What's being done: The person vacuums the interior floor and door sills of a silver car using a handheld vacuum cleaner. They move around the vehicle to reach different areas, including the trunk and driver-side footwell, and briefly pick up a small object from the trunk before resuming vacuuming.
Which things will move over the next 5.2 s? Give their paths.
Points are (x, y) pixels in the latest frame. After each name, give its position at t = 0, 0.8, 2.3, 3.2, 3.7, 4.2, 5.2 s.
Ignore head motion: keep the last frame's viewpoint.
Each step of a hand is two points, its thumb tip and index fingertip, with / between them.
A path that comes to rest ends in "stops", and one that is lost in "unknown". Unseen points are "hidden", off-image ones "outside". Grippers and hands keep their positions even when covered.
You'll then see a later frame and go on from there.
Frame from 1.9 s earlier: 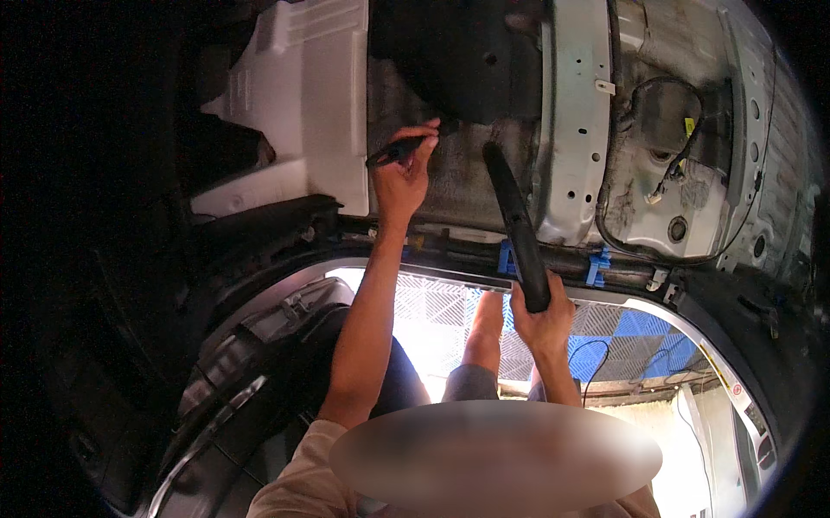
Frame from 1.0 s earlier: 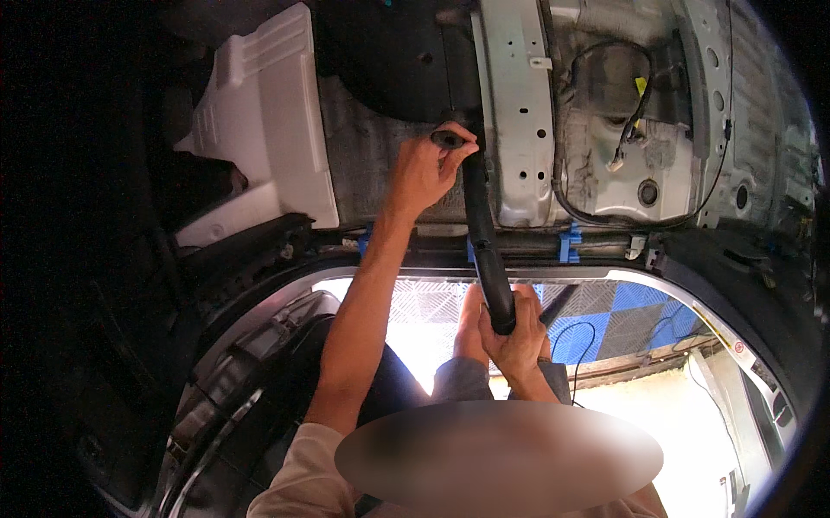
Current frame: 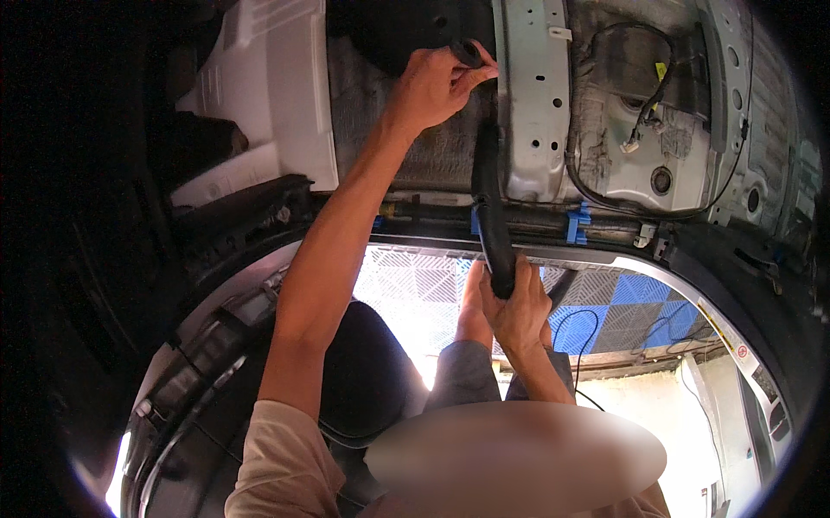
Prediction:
black detailing brush: (466, 54) (470, 111) (366, 129) (462, 175) (463, 173) (385, 125) (430, 84)
black vacuum nozzle with hose: (490, 214) (491, 253) (496, 232) (520, 285) (516, 276) (498, 238) (498, 196)
left hand: (490, 91)/(480, 85) (486, 132)/(487, 124) (391, 127)/(384, 125) (447, 181)/(479, 146) (448, 178)/(476, 152) (420, 127)/(417, 115) (452, 88)/(455, 82)
right hand: (486, 273)/(519, 253) (496, 316)/(523, 299) (502, 288)/(527, 270) (522, 347)/(545, 335) (523, 336)/(546, 322) (503, 293)/(528, 268) (489, 255)/(517, 240)

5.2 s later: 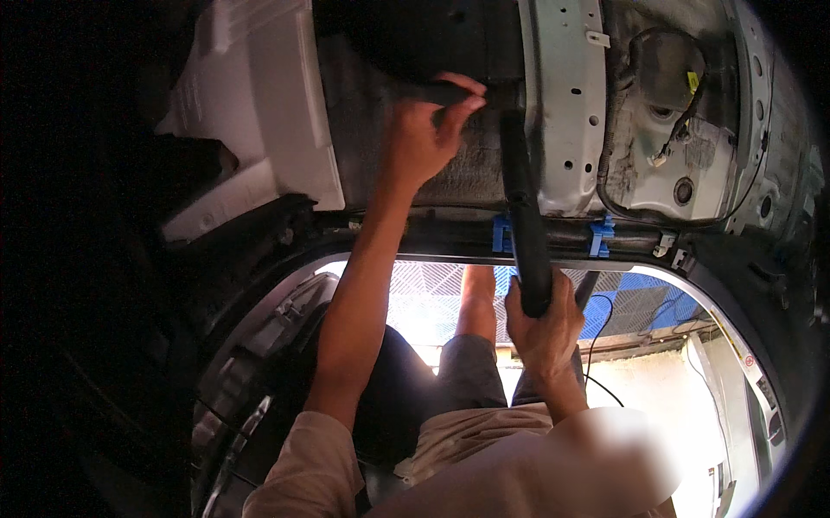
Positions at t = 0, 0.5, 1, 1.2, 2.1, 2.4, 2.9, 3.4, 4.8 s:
black detailing brush: (449, 95) (327, 132) (425, 118) (457, 115) (484, 88) (488, 100) (482, 113) (473, 122) (417, 256)
black vacuum nozzle with hose: (525, 218) (496, 211) (513, 230) (511, 232) (502, 253) (516, 248) (510, 281) (517, 288) (549, 303)
left hand: (475, 100)/(478, 92) (354, 128)/(367, 121) (448, 123)/(448, 110) (496, 120)/(497, 110) (510, 109)/(511, 96) (504, 122)/(506, 113) (502, 144)/(506, 136) (502, 157)/(494, 151) (442, 252)/(441, 244)
right hand: (516, 281)/(545, 265) (459, 237)/(453, 248) (475, 267)/(473, 276) (482, 288)/(482, 293) (477, 324)/(502, 305) (493, 316)/(509, 311) (500, 341)/(521, 332) (518, 345)/(537, 335) (568, 343)/(585, 332)

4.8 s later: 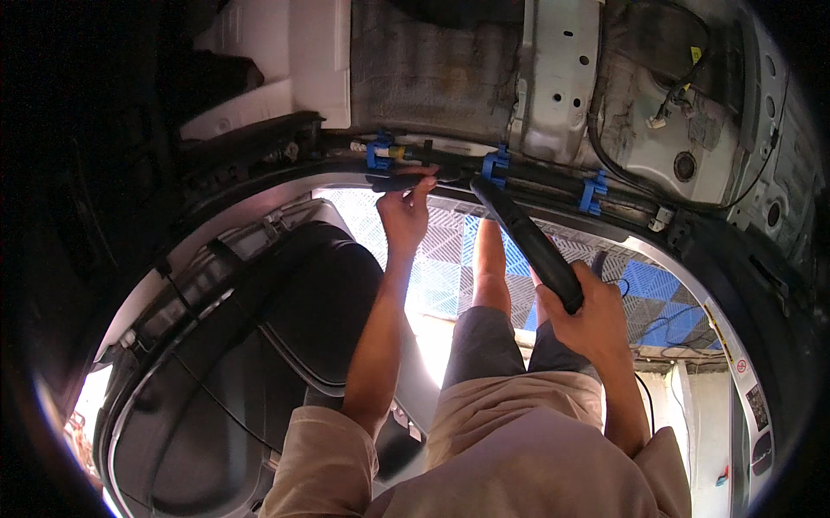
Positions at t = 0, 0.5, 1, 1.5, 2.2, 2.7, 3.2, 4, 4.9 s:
black detailing brush: (407, 180) (416, 186) (438, 196) (431, 176) (330, 178) (450, 156) (440, 159) (444, 156) (510, 208)
black vacuum nozzle with hose: (529, 241) (506, 243) (517, 249) (508, 242) (479, 210) (540, 265) (501, 239) (590, 255) (603, 292)
left hand: (433, 180)/(433, 172) (432, 186)/(433, 177) (451, 191)/(449, 181) (447, 180)/(446, 174) (336, 172)/(336, 167) (451, 171)/(445, 146) (443, 171)/(445, 151) (446, 169)/(444, 145) (526, 210)/(529, 198)
right hand: (543, 287)/(564, 281) (520, 288)/(540, 258) (522, 299)/(549, 293) (522, 288)/(547, 281) (485, 245)/(513, 241) (550, 308)/(573, 298) (509, 280)/(537, 279) (596, 301)/(621, 299) (603, 339)/(623, 345)

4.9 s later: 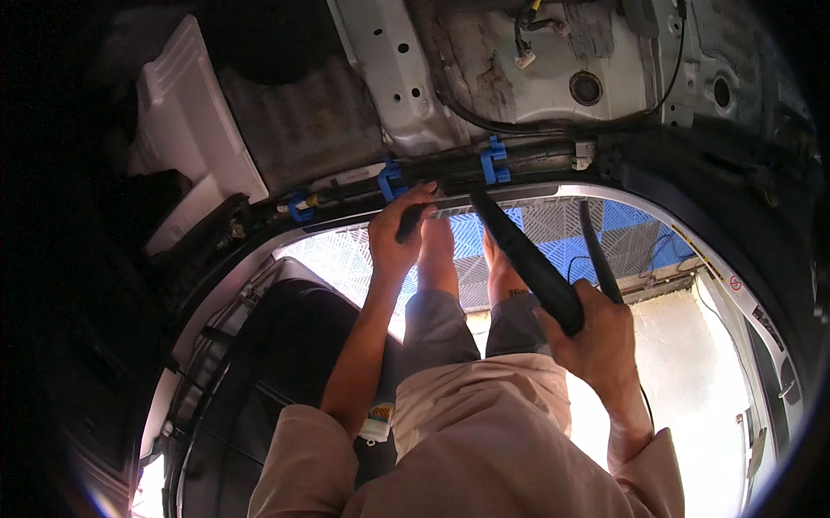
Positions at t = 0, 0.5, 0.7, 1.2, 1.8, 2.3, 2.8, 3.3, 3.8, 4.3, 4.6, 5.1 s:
black detailing brush: (415, 214) (434, 235) (424, 228) (401, 208) (396, 213) (392, 198) (369, 207) (410, 214) (459, 207) (454, 225) (412, 236) (495, 42)
black vacuum nozzle with hose: (529, 262) (514, 255) (516, 253) (530, 222) (514, 227) (505, 227) (500, 238) (501, 229) (538, 227) (522, 200) (525, 222) (548, 144)
left hand: (432, 208)/(429, 197) (435, 220)/(435, 212) (441, 211)/(440, 203) (419, 198)/(420, 186) (420, 194)/(418, 187) (419, 189)/(417, 184) (396, 197)/(390, 193) (424, 191)/(421, 189) (462, 190)/(465, 183) (463, 204)/(468, 194) (441, 205)/(434, 199) (489, 70)/(478, 56)
right hand: (544, 310)/(573, 307) (527, 304)/(556, 301) (526, 307)/(553, 304) (538, 274)/(563, 272) (522, 271)/(546, 266) (501, 273)/(523, 273) (506, 280)/(527, 276) (507, 275)/(532, 269) (541, 276)/(565, 273) (530, 256)/(551, 250) (531, 280)/(549, 271) (567, 205)/(578, 202)

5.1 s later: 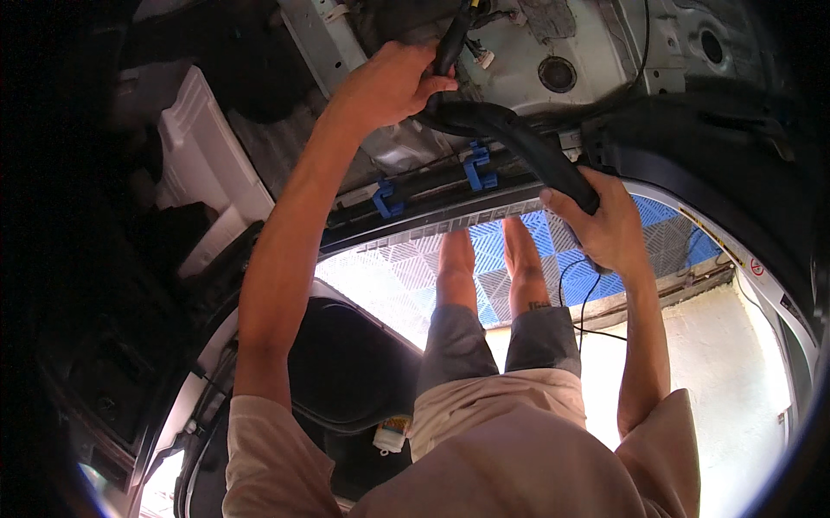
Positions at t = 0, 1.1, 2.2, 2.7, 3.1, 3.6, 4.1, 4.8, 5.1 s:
black detailing brush: (449, 49) (281, 31) (435, 102) (308, 150) (285, 156) (260, 179) (263, 172) (393, 75) (421, 50)
black vacuum nozzle with hose: (521, 140) (482, 129) (506, 131) (487, 107) (497, 68) (500, 69) (497, 61) (509, 126) (494, 157)
left hand: (447, 78)/(438, 66) (328, 9)/(323, 9) (428, 93)/(425, 80) (323, 144)/(303, 152) (295, 144)/(283, 139) (274, 158)/(269, 152) (280, 153)/(271, 154) (414, 72)/(405, 63) (442, 43)/(432, 35)
right hand: (549, 202)/(567, 197) (493, 188)/(517, 182) (530, 201)/(546, 190) (509, 158)/(530, 163) (503, 94)/(527, 127) (513, 76)/(525, 126) (520, 73)/(530, 115) (516, 191)/(540, 194) (502, 217)/(537, 205)

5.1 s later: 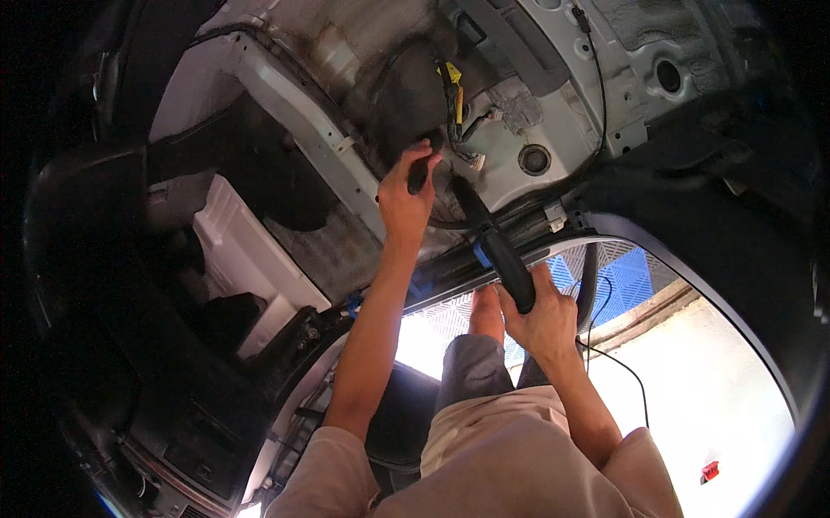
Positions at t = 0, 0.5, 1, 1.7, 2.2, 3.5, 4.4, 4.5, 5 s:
black detailing brush: (420, 168) (412, 161) (411, 173) (412, 173) (449, 211) (492, 201) (481, 265) (498, 271) (536, 254)
black vacuum nozzle with hose: (494, 246) (492, 259) (492, 252) (504, 258) (526, 277) (542, 307) (557, 313) (558, 315) (523, 317)
left hand: (435, 158)/(426, 153) (439, 158)/(430, 153) (432, 167)/(425, 166) (435, 172)/(427, 170) (460, 204)/(455, 197) (489, 201)/(487, 196) (502, 265)/(505, 250) (516, 270)/(520, 252) (527, 261)/(532, 247)
right hand: (507, 292)/(533, 277) (506, 313)/(529, 293) (510, 307)/(529, 291) (521, 306)/(540, 281) (540, 324)/(559, 322) (552, 354)/(568, 345) (560, 363)/(578, 349) (562, 368)/(581, 353) (532, 365)/(553, 350)

